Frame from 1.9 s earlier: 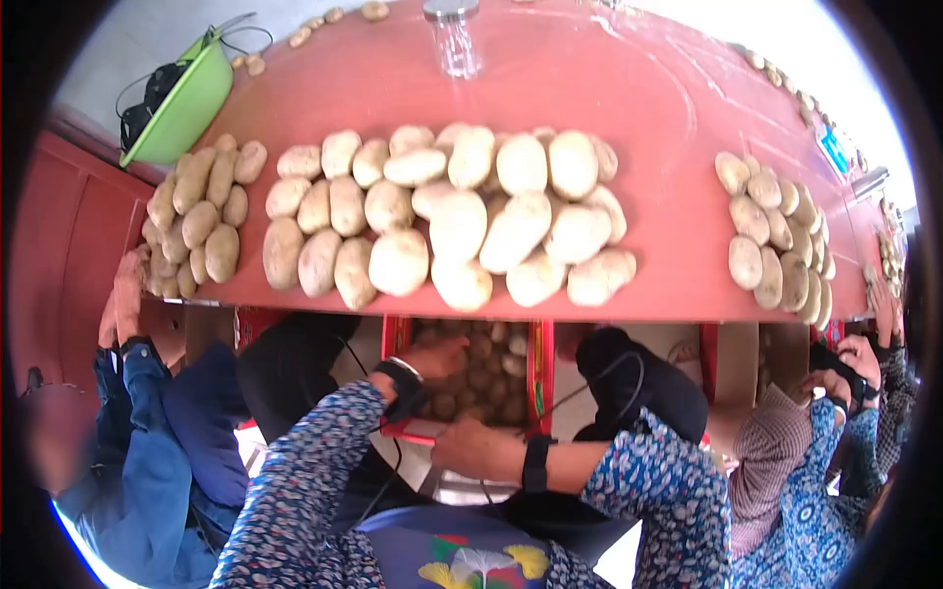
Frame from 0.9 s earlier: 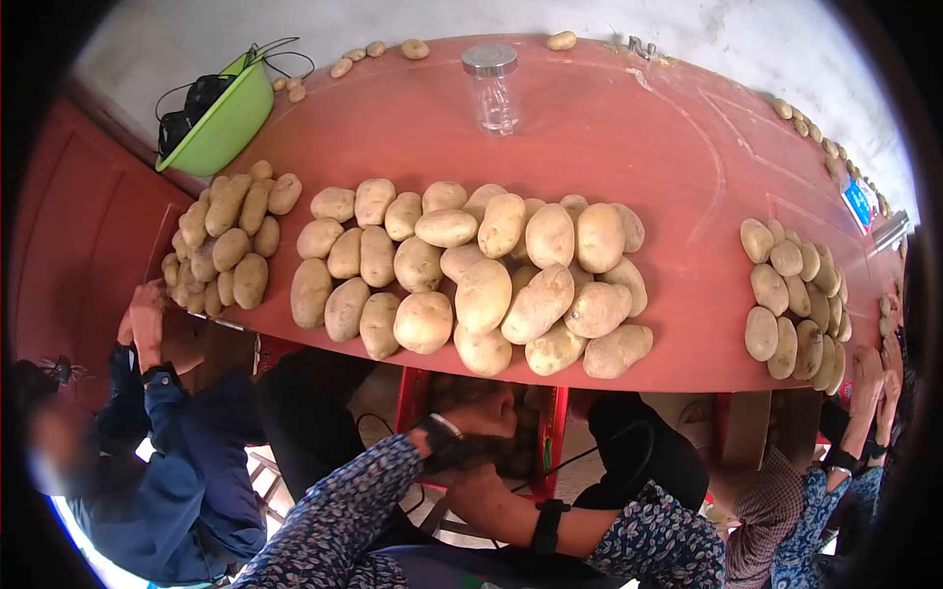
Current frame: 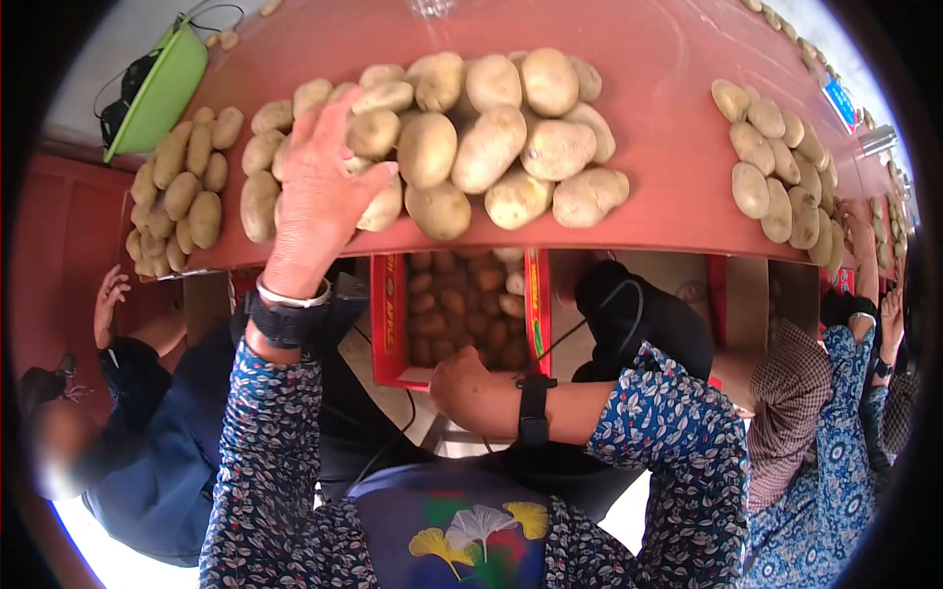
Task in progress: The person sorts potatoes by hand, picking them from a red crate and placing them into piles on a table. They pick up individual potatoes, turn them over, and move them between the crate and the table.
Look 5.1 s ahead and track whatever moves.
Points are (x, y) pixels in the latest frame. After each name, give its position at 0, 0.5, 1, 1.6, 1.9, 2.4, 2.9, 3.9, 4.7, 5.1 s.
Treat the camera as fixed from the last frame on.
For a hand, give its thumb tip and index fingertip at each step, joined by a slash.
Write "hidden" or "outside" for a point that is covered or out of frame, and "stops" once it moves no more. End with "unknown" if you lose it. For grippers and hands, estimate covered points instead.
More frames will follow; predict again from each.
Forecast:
oblong pale potato: hidden hidden hidden hidden (483, 315) (285, 113) (331, 105) stops
left hand: (385, 166)/(365, 95) (447, 299)/(451, 287) (462, 286)/(464, 271) (482, 292)/(481, 280) (480, 332)/(489, 300) (255, 114)/(274, 79) (318, 116)/(318, 93) (496, 247)/(492, 232) (488, 289)/(484, 271) (269, 221)/(276, 184)
right hand: (460, 401)/(452, 394) (454, 418)/(462, 410) (457, 417)/(463, 408) (461, 403)/(465, 400) (460, 410)/(462, 401) (458, 391)/(458, 391) (456, 403)/(454, 393) (471, 412)/(474, 408) (471, 398)/(471, 394) (462, 391)/(462, 386)

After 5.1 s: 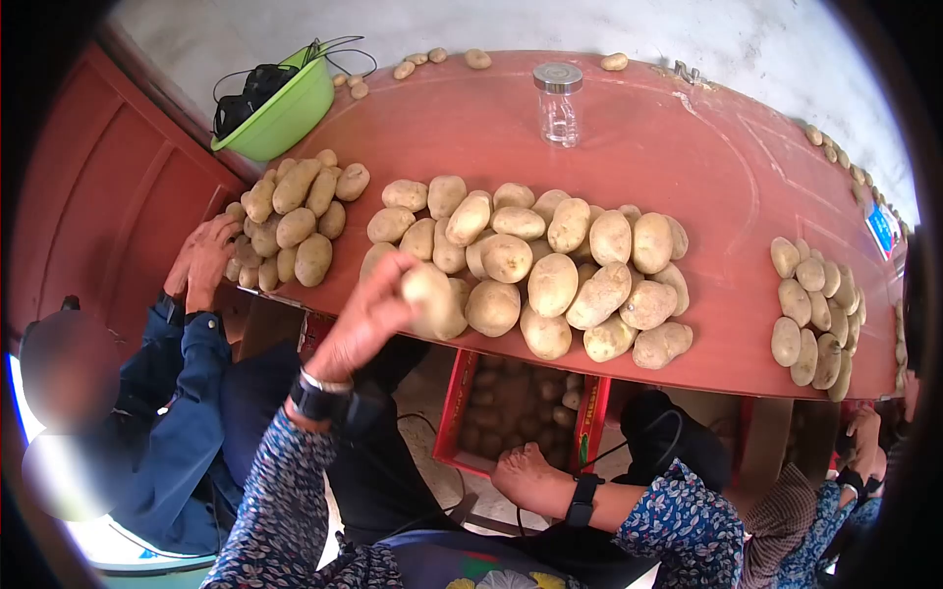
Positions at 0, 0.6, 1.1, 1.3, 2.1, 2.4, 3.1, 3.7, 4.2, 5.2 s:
small oval potato: (427, 294) (426, 207) stops
small round potato: hidden hidden hidden hidden hidden (509, 413) (460, 269) stops
left hand: (417, 306)/(425, 275) (402, 195)/(409, 170) (537, 404)/(543, 389) (573, 389)/(586, 369) (558, 413)/(562, 396) (525, 433)/(528, 409) (458, 291)/(450, 251) (538, 415)/(548, 394) (563, 424)/(574, 415) (389, 279)/(381, 235)
right hand: (512, 481)/(512, 477) (507, 498)/(504, 487) (508, 510)/(505, 496) (503, 508)/(506, 503) (519, 497)/(518, 491) (506, 492)/(512, 488) (507, 482)/(509, 479) (500, 515)/(502, 500) (518, 495)/(519, 490) (516, 476)/(517, 473)

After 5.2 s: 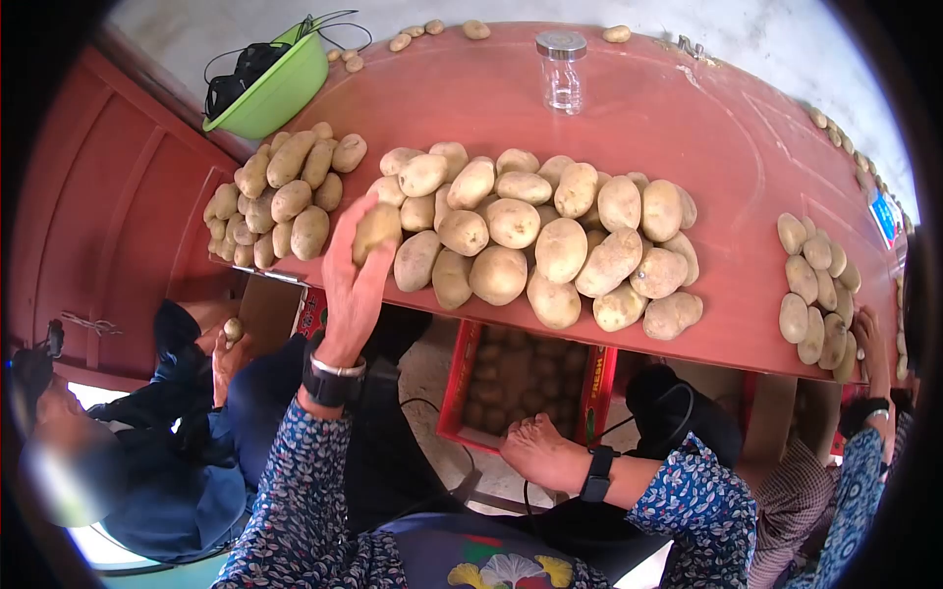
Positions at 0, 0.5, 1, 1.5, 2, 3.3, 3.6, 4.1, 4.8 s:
oval yellow potato: (377, 231) (421, 215) stops
oval tan potato: hidden hidden hidden hidden (543, 395) (388, 200) stops
left hand: (391, 246)/(381, 200) (416, 232)/(412, 197) (525, 393)/(533, 379) (556, 414)/(558, 411) (539, 415)/(543, 373) (462, 324)/(472, 318) (516, 344)/(520, 337) (532, 410)/(531, 409) (548, 402)/(558, 398)
right hand: (524, 452)/(525, 449) (518, 484)/(516, 480) (525, 488)/(524, 483) (533, 478)/(534, 472) (522, 476)/(522, 474) (527, 489)/(527, 483) (528, 486)/(529, 484) (533, 475)/(534, 473) (523, 465)/(524, 462)

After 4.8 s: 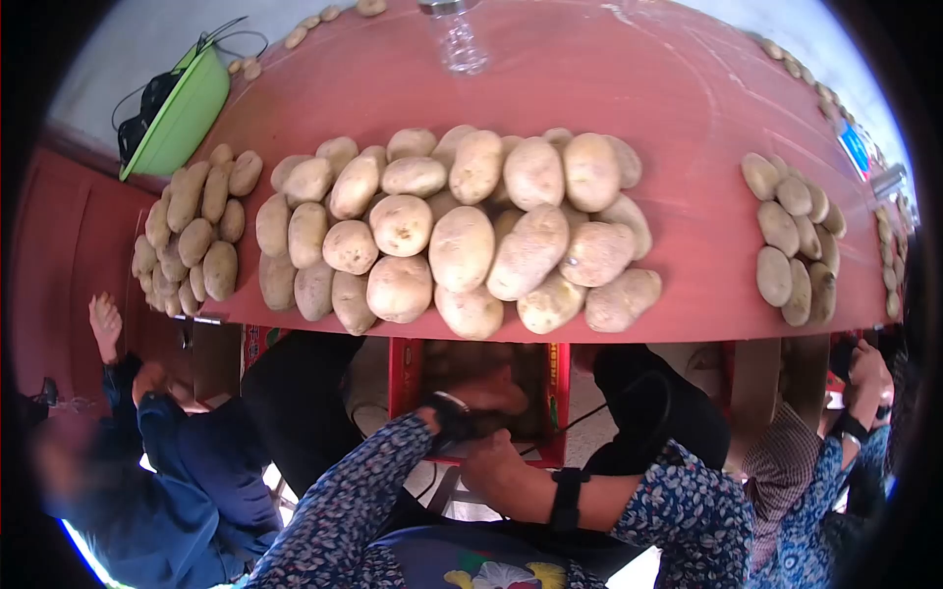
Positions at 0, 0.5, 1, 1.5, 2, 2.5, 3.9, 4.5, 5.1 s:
large long potato: hidden (445, 261) (493, 175) stops
left hand: (504, 397)/(518, 388) (433, 307)/(435, 235) (490, 202)/(483, 149) (472, 398)/(478, 381) (453, 386)/(453, 381) (449, 372)/(443, 362) (379, 194)/(353, 152) (474, 386)/(477, 374) (456, 394)/(459, 387)
right hand: (482, 479)/(482, 474) (480, 469)/(475, 463) (482, 469)/(470, 458) (489, 509)/(488, 505) (483, 495)/(479, 488) (485, 489)/(491, 484) (485, 502)/(485, 495) (523, 458)/(524, 460) (503, 468)/(507, 464)

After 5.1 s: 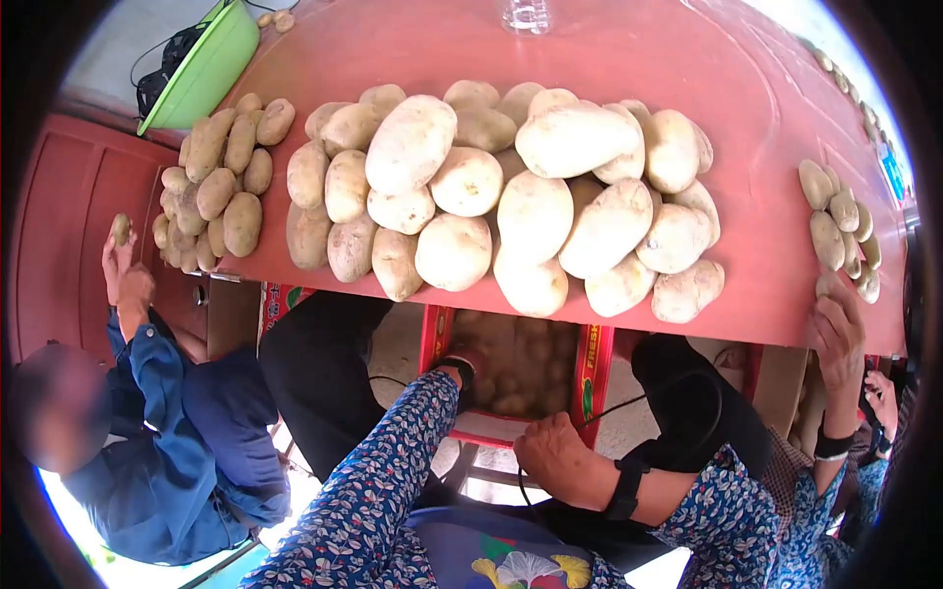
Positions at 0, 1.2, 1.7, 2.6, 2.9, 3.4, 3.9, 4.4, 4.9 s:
smooth oval yellow potato: hidden hidden hidden hidden hidden (316, 401) (290, 409) (273, 368) (251, 351)
left hand: (483, 368)/(485, 360) (374, 151)/(363, 99) (439, 355)/(458, 326) (571, 384)/(573, 372) (558, 369)/(560, 359) (300, 402)/(317, 380) (260, 392)/(281, 394) (246, 360)/(273, 354) (229, 342)/(254, 330)
right hand: (539, 454)/(542, 450) (532, 471)/(535, 465) (546, 516)/(544, 509) (541, 468)/(543, 462) (540, 452)/(538, 444) (520, 415)/(520, 387) (402, 518)/(396, 488) (551, 503)/(533, 477) (698, 366)/(692, 360)

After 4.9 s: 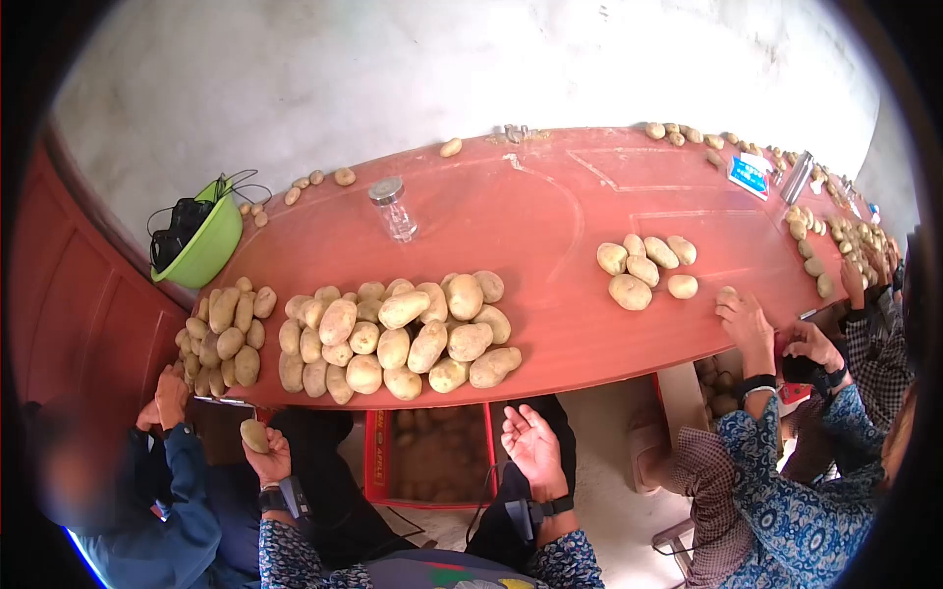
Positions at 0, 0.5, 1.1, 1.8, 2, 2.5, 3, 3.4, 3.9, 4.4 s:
smooth oval yellow potato: (255, 436) (253, 436) (260, 460) (338, 501) (346, 489) (354, 482) (337, 476) stops
left hand: (241, 429)/(258, 422) (241, 428)/(257, 421) (241, 452)/(256, 450) (324, 488)/(333, 482) (334, 491)/(341, 477) (345, 489)/(352, 477) (318, 480)/(341, 464) (326, 485)/(330, 474) (327, 493)/(330, 480) (332, 488)/(334, 471)
right hand: (531, 413)/(524, 410) (517, 412)/(507, 408) (487, 420)/(484, 423) (329, 486)/(330, 478) (348, 477)/(349, 466) (350, 489)/(356, 467) (339, 487)/(340, 458) (350, 488)/(358, 470) (357, 497)/(360, 478) (360, 492)/(362, 486)

